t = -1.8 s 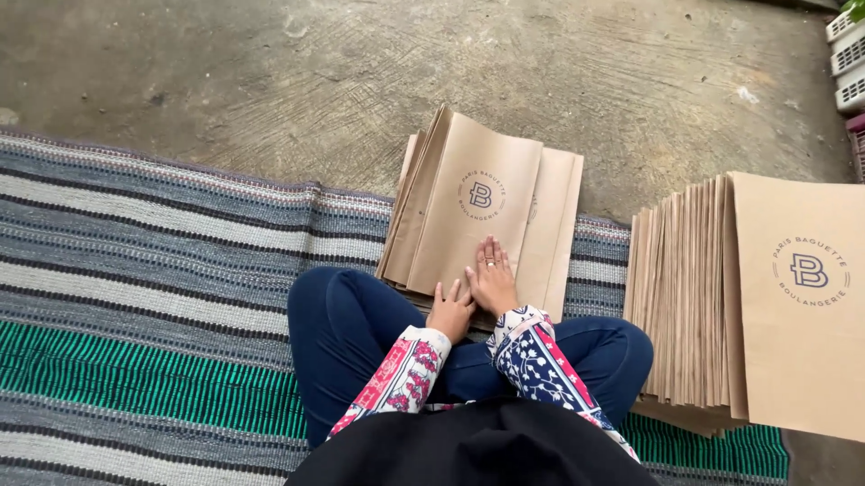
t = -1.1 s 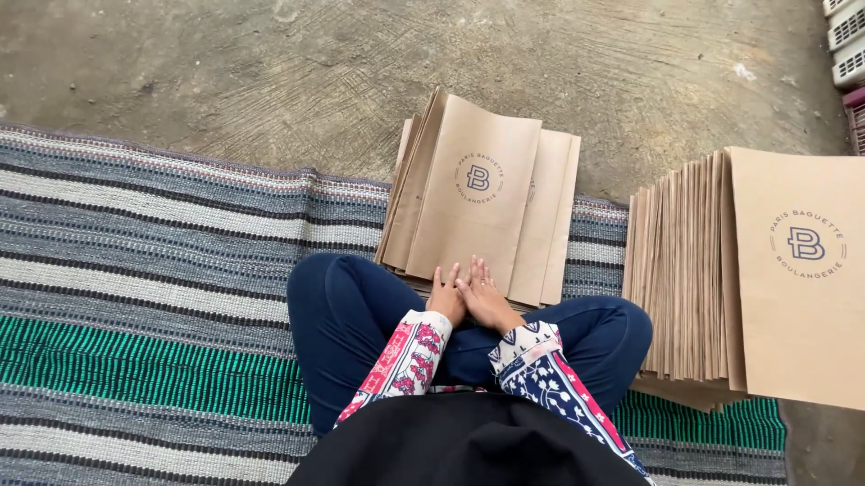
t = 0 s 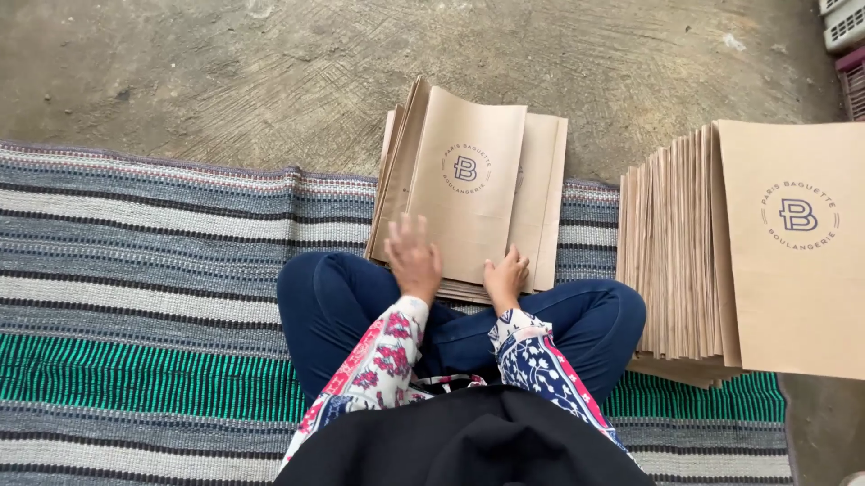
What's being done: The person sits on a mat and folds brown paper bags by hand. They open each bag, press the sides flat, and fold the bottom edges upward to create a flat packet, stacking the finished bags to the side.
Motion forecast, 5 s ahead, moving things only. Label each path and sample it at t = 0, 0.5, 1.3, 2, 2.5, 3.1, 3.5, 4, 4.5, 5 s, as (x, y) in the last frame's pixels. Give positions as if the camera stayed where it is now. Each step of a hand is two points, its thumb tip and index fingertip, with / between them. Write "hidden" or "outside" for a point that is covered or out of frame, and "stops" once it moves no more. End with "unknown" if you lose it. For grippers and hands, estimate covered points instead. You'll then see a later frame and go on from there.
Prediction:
brown paper bag with logo: (462, 186) (468, 192) (467, 193) (472, 184) (623, 162) (810, 223) (782, 247) (750, 246) (776, 243) (791, 243)
left hand: (431, 247)/(422, 216) (422, 242)/(403, 229) (413, 228)/(412, 232) (411, 222)/(414, 220) (550, 256)/(546, 242) (758, 310)/(747, 296) (758, 317)/(739, 297) (735, 321)/(710, 270) (760, 326)/(727, 272) (774, 326)/(736, 268)
right hand: (487, 262)/(513, 245) (506, 256)/(513, 249) (515, 246)/(509, 253) (527, 237)/(520, 244) (695, 246)/(690, 245) outside outside (828, 317)/(825, 309) outside outside

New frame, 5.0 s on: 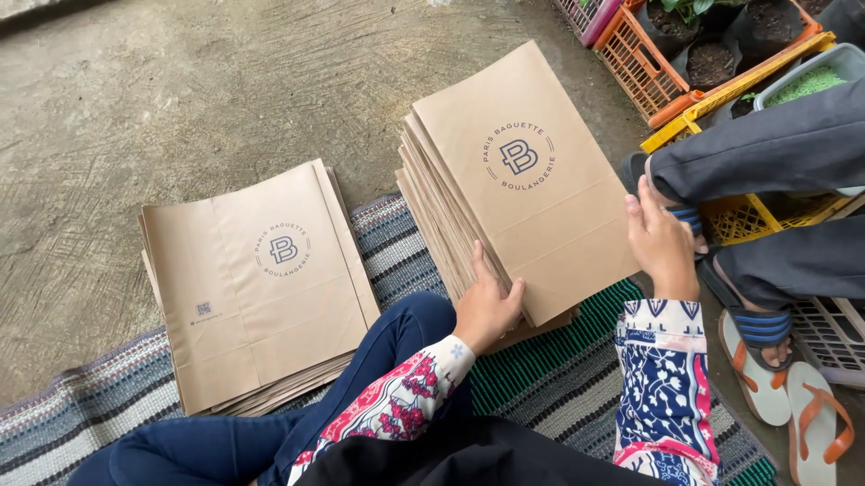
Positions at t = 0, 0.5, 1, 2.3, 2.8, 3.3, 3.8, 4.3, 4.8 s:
brown paper bag with logo: (254, 285) (254, 285) (265, 283) (261, 281) (264, 282) (250, 282) (234, 295) (237, 288) (249, 287)
left hand: (524, 285)/(478, 243) (313, 331)/(307, 317) (228, 381)/(202, 366) (249, 393)/(231, 370) (262, 393)/(233, 369) (253, 383)/(234, 351) (260, 385)/(249, 382) (264, 366)/(287, 349) (274, 358)/(280, 364)
right hand: (630, 198)/(642, 179) (424, 294)/(412, 278) (323, 327)/(344, 290) (312, 366)/(296, 334) (314, 367)/(298, 346) (301, 360)/(277, 353) (288, 341)/(254, 340) (285, 337)/(249, 332) (242, 360)/(254, 312)

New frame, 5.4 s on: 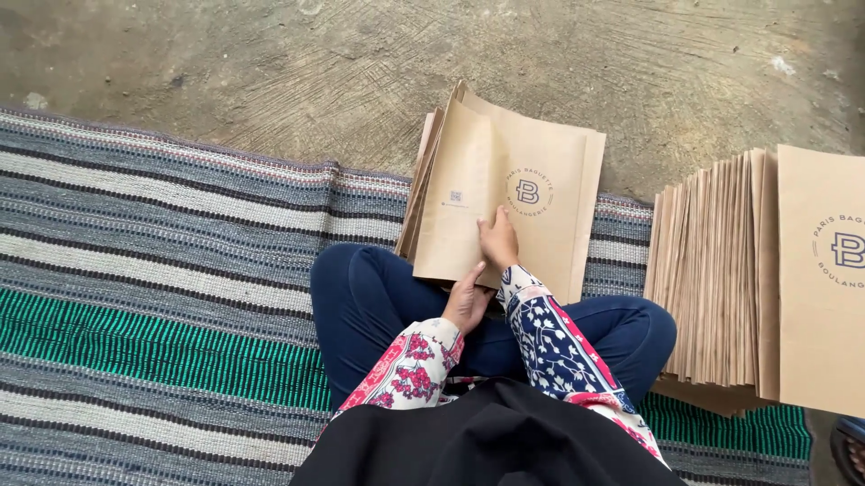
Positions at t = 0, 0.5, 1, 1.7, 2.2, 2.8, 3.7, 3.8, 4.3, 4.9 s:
brown paper bag with logo: (504, 196) (491, 193) (496, 188) (500, 183) (508, 181) (507, 179) (519, 187) (519, 186) (511, 188) (505, 193)
left hand: (484, 259)/(488, 255) (479, 257)/(481, 253) (475, 274)/(481, 266) (471, 266)/(445, 247) (467, 273)/(443, 252) (459, 270)/(446, 254) (463, 275)/(460, 257) (464, 276)/(461, 258) (467, 270)/(464, 251) (521, 236)/(482, 192)
right hand: (480, 218)/(503, 206) (510, 129)/(510, 115) (507, 80)/(509, 93) (542, 69)/(531, 68) (569, 92)/(555, 82) (562, 81)/(556, 81) (587, 66)/(584, 67) (595, 64)/(574, 58) (542, 165)/(526, 155) (537, 166)/(525, 159)

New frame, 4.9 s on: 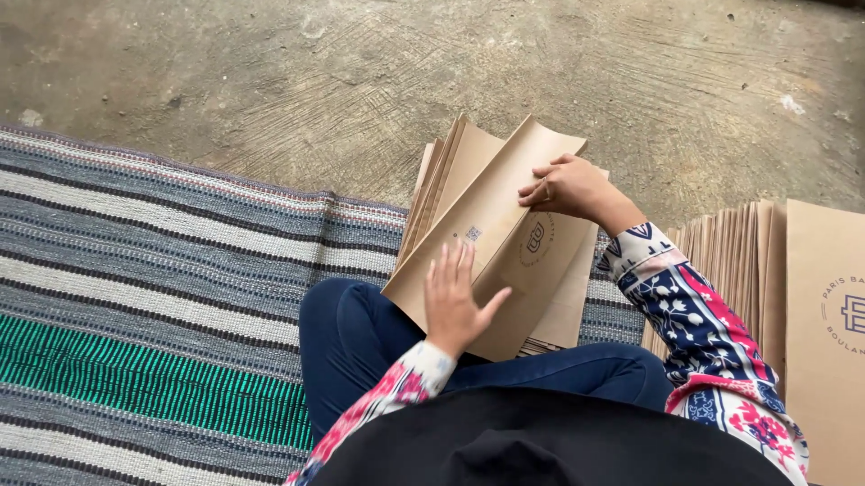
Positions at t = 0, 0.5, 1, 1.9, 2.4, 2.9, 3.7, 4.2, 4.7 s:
brown paper bag with logo: (497, 242) (498, 242) (496, 239) (501, 241) (503, 241) (502, 241) (507, 245) (508, 244) (516, 238)
left hand: (511, 293)/(472, 245) (494, 264)/(485, 237) (480, 281)/(474, 256) (472, 298)/(470, 275) (473, 299)/(473, 275) (475, 298)/(476, 276) (479, 305)/(481, 284) (477, 310)/(480, 286) (469, 328)/(452, 295)
right hand: (533, 211)/(520, 203) (524, 230)/(508, 219) (518, 223)/(508, 216) (507, 241)/(498, 235) (498, 254)/(493, 249) (496, 270)/(488, 264) (536, 198)/(532, 199) (557, 172)/(557, 179) (566, 162)/(573, 174)

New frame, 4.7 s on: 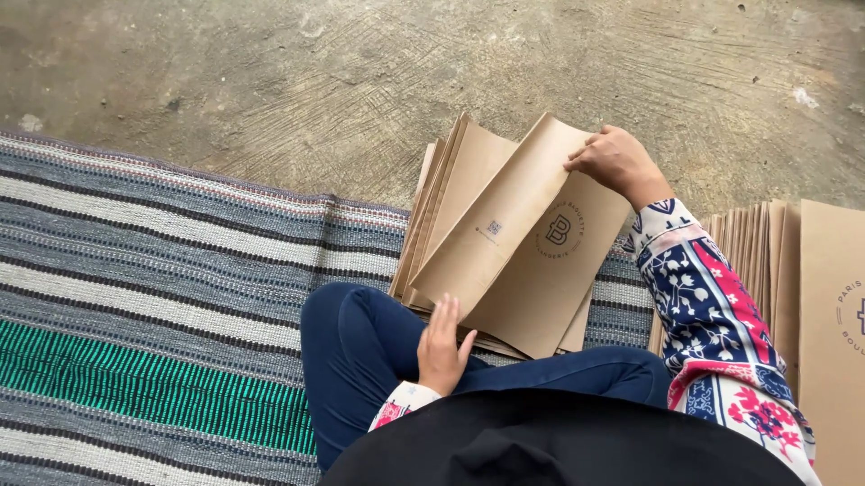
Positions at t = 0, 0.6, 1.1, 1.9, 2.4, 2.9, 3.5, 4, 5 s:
brown paper bag with logo: (522, 240) (515, 246) (510, 239) (515, 234) (513, 234) (509, 228) (514, 233) (514, 235) (502, 238)
left hand: (475, 332)/(457, 299) (465, 318)/(466, 294) (465, 317)/(467, 296) (459, 263)/(454, 239) (466, 283)/(461, 240) (474, 299)/(459, 238) (456, 294)/(458, 245) (459, 291)/(461, 247) (469, 285)/(446, 255)
right hand: (573, 162)/(580, 174) (545, 213)/(532, 207) (519, 215)/(554, 168) (491, 249)/(522, 216) (480, 253)/(513, 219) (459, 240)/(486, 207) (466, 198)/(492, 169) (466, 166)/(482, 138) (456, 173)/(470, 148)

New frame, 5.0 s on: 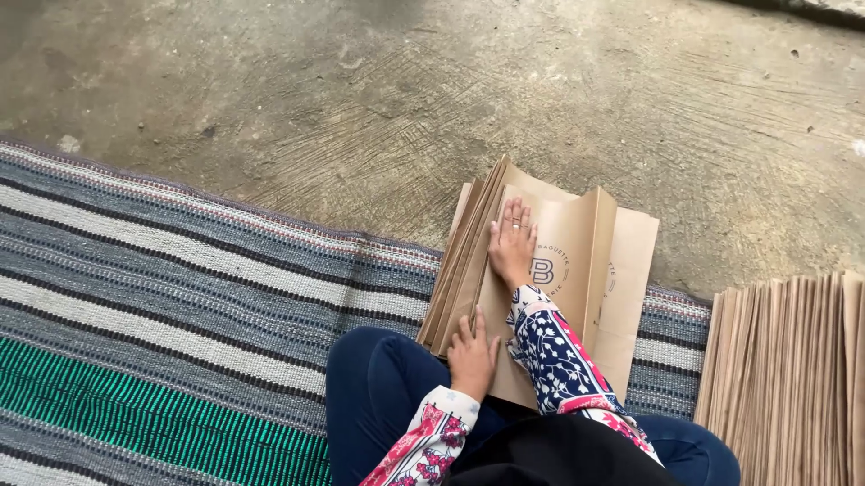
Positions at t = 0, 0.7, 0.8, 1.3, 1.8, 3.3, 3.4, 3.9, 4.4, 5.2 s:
left hand: (499, 340)/(477, 307) (475, 356)/(479, 319) (474, 352)/(481, 317) (481, 359)/(477, 324) (487, 367)/(479, 333) (511, 350)/(503, 314) (503, 353)/(502, 319) (503, 382)/(488, 345) (501, 394)/(489, 350) (497, 401)/(478, 372)
right hand: (492, 223)/(508, 197) (491, 224)/(509, 198) (497, 222)/(518, 198) (510, 221)/(530, 199) (507, 221)/(524, 198) (497, 232)/(513, 211) (491, 258)/(505, 234) (483, 300)/(494, 273) (485, 283)/(495, 256) (461, 344)/(490, 283)

